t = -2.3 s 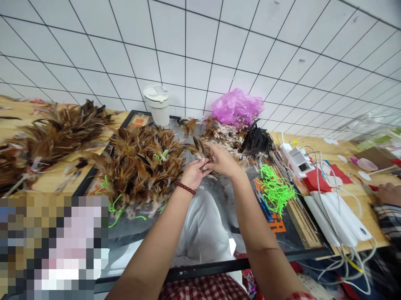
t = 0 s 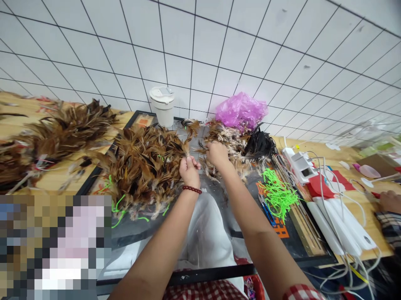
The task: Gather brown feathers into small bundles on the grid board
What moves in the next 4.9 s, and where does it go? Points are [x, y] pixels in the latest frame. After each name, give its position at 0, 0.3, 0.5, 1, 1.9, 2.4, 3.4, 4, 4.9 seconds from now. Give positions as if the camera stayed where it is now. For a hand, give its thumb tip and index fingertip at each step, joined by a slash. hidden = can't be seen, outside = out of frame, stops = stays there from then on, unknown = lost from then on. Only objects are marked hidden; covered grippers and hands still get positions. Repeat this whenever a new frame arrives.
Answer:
small bundle of brown feathers: [185, 148] [189, 146] [190, 144] [193, 143] [212, 159] [215, 159] [217, 168] [227, 172] [229, 175]
single brown feather: [204, 148] [203, 141] [215, 155] [220, 171] [230, 165] [226, 170] hidden hidden hidden
left hand: [189, 155]/[193, 160] [191, 155]/[195, 161] [193, 155]/[196, 161] [195, 155]/[198, 159] [215, 173]/[216, 177] [215, 172]/[216, 176] [219, 178]/[218, 181] [223, 183]/[227, 188] [227, 189]/[228, 192]
right hand: [210, 152]/[207, 150] [207, 145]/[207, 147] [219, 158]/[220, 159] [221, 177]/[227, 181] [234, 171]/[236, 164] [230, 171]/[229, 171] [224, 174]/[222, 171] [222, 182]/[228, 185] [225, 185]/[226, 186]

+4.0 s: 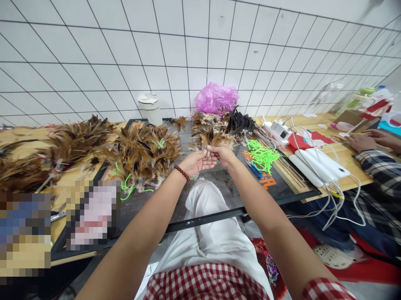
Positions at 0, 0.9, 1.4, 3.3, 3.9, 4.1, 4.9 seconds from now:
small bundle of brown feathers: [209, 140] [210, 141] [200, 140] [187, 137] [186, 137] [187, 137] [189, 138]
left hand: [209, 151]/[213, 155] [212, 154]/[214, 157] [205, 147]/[206, 149] [193, 145]/[195, 147] stops
right hand: [206, 147]/[213, 152] [208, 148]/[211, 152] [205, 150]/[207, 141] [251, 144]/[253, 157] [285, 262]/[289, 258] [269, 246]/[273, 245] [224, 139]/[224, 140]

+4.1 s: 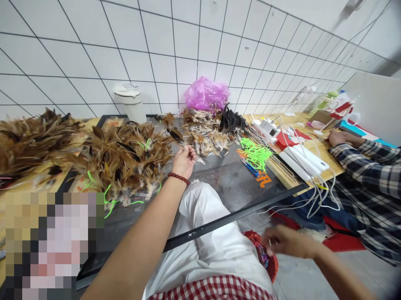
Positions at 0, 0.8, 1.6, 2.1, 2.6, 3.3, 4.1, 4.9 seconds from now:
small bundle of brown feathers: [179, 137] [181, 139] [196, 140] [187, 141] [196, 141] [196, 140] [195, 141] [183, 139]
single brown feather: hidden [215, 138] [204, 143] hidden hidden hidden hidden hidden
left hand: [187, 145]/[189, 148] [190, 146]/[191, 148] [201, 150]/[201, 153] [192, 145]/[193, 148] [201, 150]/[200, 153] [200, 151]/[201, 152] [201, 151]/[201, 154] [193, 146]/[193, 150]
right hand: [271, 244]/[274, 243] [218, 138]/[218, 140] [203, 146]/[205, 147] [200, 158]/[201, 159] [205, 152]/[204, 154] [201, 148]/[202, 151] [201, 153]/[201, 141] [225, 142]/[221, 141]

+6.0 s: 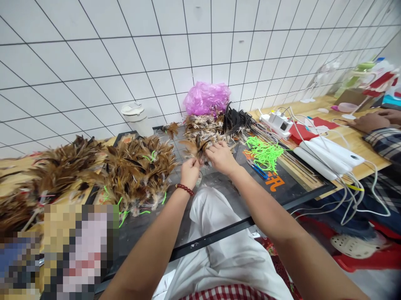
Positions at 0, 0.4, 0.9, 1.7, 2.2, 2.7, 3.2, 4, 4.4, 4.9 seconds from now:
small bundle of brown feathers: [195, 150] [187, 147] [196, 146] [188, 148] [179, 147] [177, 146] [178, 147] [194, 149] [174, 146] [175, 146]
left hand: [202, 160]/[202, 163] [196, 153]/[197, 157] [203, 156]/[202, 161] [198, 153]/[198, 158] [186, 152]/[189, 158] [184, 152]/[187, 157] [186, 152]/[188, 158] [203, 156]/[202, 162] [181, 153]/[184, 157] [182, 153]/[184, 156]
right hand: [207, 156]/[206, 156] [202, 151]/[203, 154] [199, 156]/[204, 157] [220, 147]/[223, 145] [208, 151]/[210, 153] [194, 158]/[198, 157] [205, 153]/[208, 153] [199, 156]/[201, 161] [206, 155]/[211, 158] [206, 148]/[206, 148]

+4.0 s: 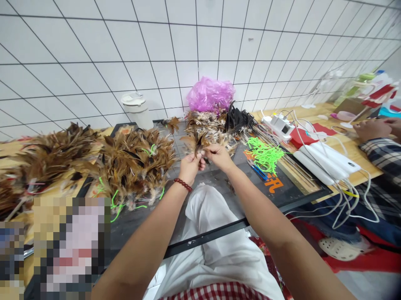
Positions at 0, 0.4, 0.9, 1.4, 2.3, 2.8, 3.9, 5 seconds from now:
small bundle of brown feathers: [196, 145] [176, 141] [176, 141] [175, 140] [196, 143] [205, 148] [196, 157] [194, 156]
left hand: [205, 153]/[203, 159] [182, 148]/[185, 152] [183, 148]/[185, 152] [184, 150]/[187, 152] [203, 151]/[203, 157] [209, 158]/[206, 165] [197, 153]/[196, 153] [195, 149]/[197, 152]
right hand: [200, 153]/[202, 158] [207, 152]/[212, 156] [207, 145]/[207, 145] [202, 139]/[206, 142] [201, 152]/[202, 153] [201, 158]/[206, 160] [199, 159]/[196, 157] [195, 156]/[194, 163]

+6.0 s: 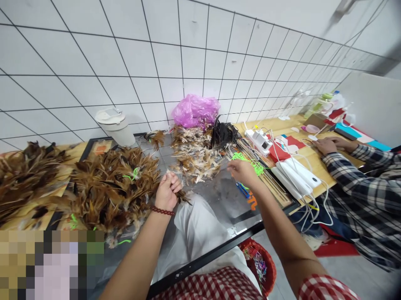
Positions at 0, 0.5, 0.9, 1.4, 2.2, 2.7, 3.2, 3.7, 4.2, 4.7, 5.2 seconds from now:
small bundle of brown feathers: [178, 191] [179, 192] [180, 190] [204, 198] [196, 201] [195, 199] [195, 198] [193, 198] [197, 192] [203, 191] [189, 194]
thin rubber band: hidden [236, 158] [260, 139] [211, 166] [201, 176] [197, 178] [198, 179] [199, 180] [198, 184] [200, 183] [192, 183]
left hand: [173, 172]/[173, 177] [174, 171]/[174, 177] [175, 172]/[175, 176] [213, 176]/[211, 182] [205, 181]/[204, 189] [199, 179]/[198, 190] [198, 181]/[198, 191] [198, 181]/[199, 189] [203, 189]/[205, 195] [208, 189]/[209, 197] [193, 182]/[195, 186]
right hand: [228, 168]/[226, 169] [238, 158]/[237, 160] [262, 138]/[261, 132] [214, 162]/[209, 160] [202, 177]/[201, 178] [202, 183]/[194, 175] [201, 187]/[194, 175] [205, 182]/[199, 168] [200, 182]/[198, 182] [190, 181]/[189, 178] [196, 190]/[195, 189]

